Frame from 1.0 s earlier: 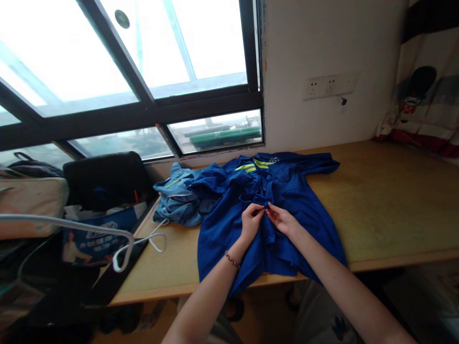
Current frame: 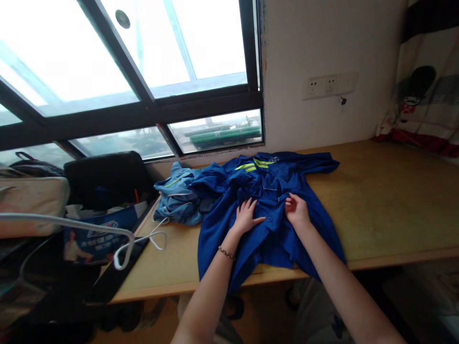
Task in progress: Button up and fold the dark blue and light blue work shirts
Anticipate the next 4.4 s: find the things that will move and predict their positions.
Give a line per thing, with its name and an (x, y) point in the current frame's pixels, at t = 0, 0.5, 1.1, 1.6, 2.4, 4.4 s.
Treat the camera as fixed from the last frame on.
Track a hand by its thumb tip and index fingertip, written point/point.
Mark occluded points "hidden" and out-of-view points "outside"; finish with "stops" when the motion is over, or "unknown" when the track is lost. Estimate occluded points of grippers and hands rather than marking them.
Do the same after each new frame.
left hand: (265, 218)/(258, 200) (256, 203)/(254, 197) (265, 208)/(262, 206) (262, 208)/(259, 208) (269, 210)/(272, 209) (263, 209)/(254, 197)
right hand: (289, 195)/(294, 198) (282, 198)/(285, 199) (265, 208)/(265, 208) (264, 208)/(266, 210) (270, 202)/(270, 205) (296, 191)/(291, 191)

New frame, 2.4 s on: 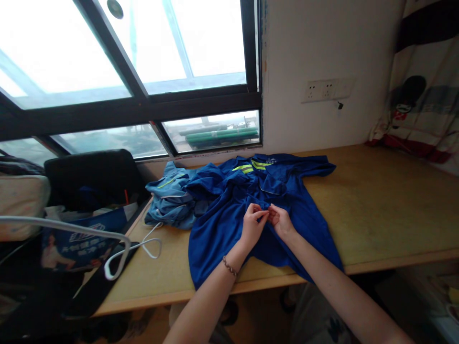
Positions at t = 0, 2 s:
left hand: (268, 214)/(271, 213) (261, 212)/(252, 200)
right hand: (269, 205)/(269, 209) (295, 194)/(290, 194)

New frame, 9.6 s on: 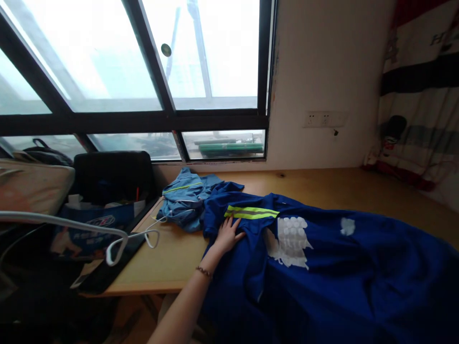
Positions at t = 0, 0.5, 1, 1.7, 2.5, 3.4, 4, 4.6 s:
dark blue work shirt with reflective stripes: (301, 263) (277, 248) (277, 245) (273, 243) (270, 235) stops
left hand: (245, 233)/(241, 219) (246, 212)/(242, 203) (241, 217)/(237, 208) (238, 220)/(237, 209) (268, 207)/(271, 202) (265, 204)/(264, 202) stops

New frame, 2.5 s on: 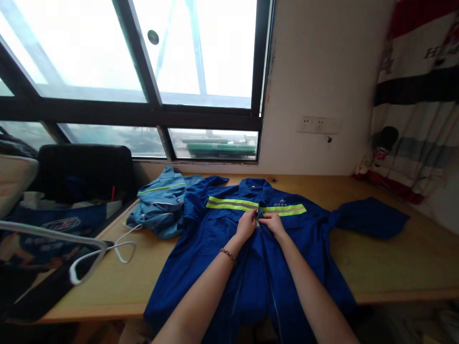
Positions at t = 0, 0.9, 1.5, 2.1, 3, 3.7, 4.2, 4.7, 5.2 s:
left hand: (255, 217)/(259, 211) (252, 213)/(251, 211) (253, 214)/(252, 210) (253, 215)/(252, 211) (255, 216)/(252, 214) (253, 215)/(245, 213) (254, 217)/(246, 214) (254, 217)/(246, 214) (250, 211)/(249, 209)
right hand: (260, 219)/(261, 221) (262, 213)/(263, 211) (259, 213)/(257, 211) (258, 213)/(256, 211) (254, 220)/(253, 216) (258, 214)/(254, 211) (258, 215)/(253, 209) (258, 216)/(253, 208) (253, 228)/(254, 224)

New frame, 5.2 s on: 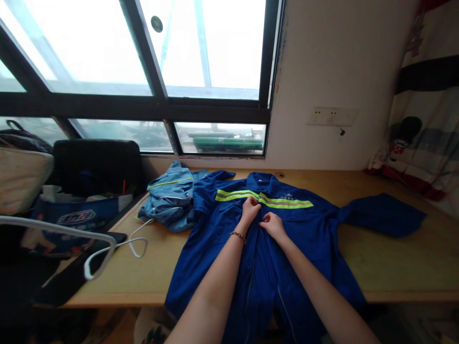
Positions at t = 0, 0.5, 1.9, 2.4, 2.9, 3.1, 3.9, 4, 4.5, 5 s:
left hand: (259, 206)/(257, 204) (258, 200)/(258, 198) (253, 219)/(256, 217) (253, 216)/(253, 216) (258, 218)/(257, 217) (257, 217)/(256, 217) (258, 219)/(256, 219) (258, 218)/(258, 219) (259, 219)/(255, 219) (255, 218)/(252, 214)
right hand: (262, 223)/(263, 219) (266, 222)/(268, 223) (272, 214)/(269, 210) (259, 220)/(255, 219) (263, 218)/(259, 214) (262, 219)/(259, 216) (261, 219)/(258, 219) (260, 220)/(259, 220) (259, 222)/(259, 221) (258, 220)/(258, 216)

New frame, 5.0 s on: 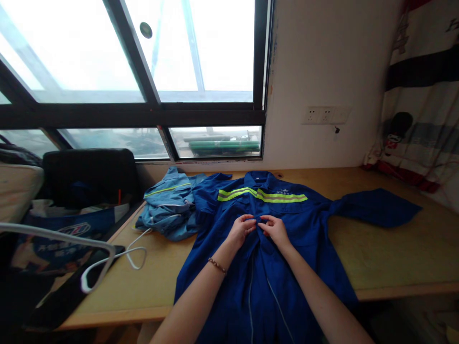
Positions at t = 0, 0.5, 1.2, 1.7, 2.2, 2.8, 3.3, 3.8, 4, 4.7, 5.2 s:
dark blue work shirt with reflective stripes: (263, 243) (262, 243) (262, 244) (261, 237) (261, 238) (261, 237) (262, 239) (262, 235) stops
left hand: (256, 222)/(252, 217) (256, 223)/(252, 216) (258, 224)/(265, 215) (257, 208)/(262, 200) (259, 229)/(265, 222) (243, 227)/(242, 230) (258, 246)/(257, 239) (257, 217)/(256, 215) (257, 219)/(255, 218) (254, 215)/(254, 214) (255, 215)/(255, 213)
right hand: (259, 223)/(259, 219) (259, 224)/(258, 218) (264, 237)/(268, 234) (268, 219)/(267, 220) (277, 214)/(275, 214) (282, 215)/(277, 214) (268, 227)/(265, 224) (265, 214)/(263, 212) (263, 216)/(261, 213) (263, 217)/(259, 215) (264, 213)/(261, 215)

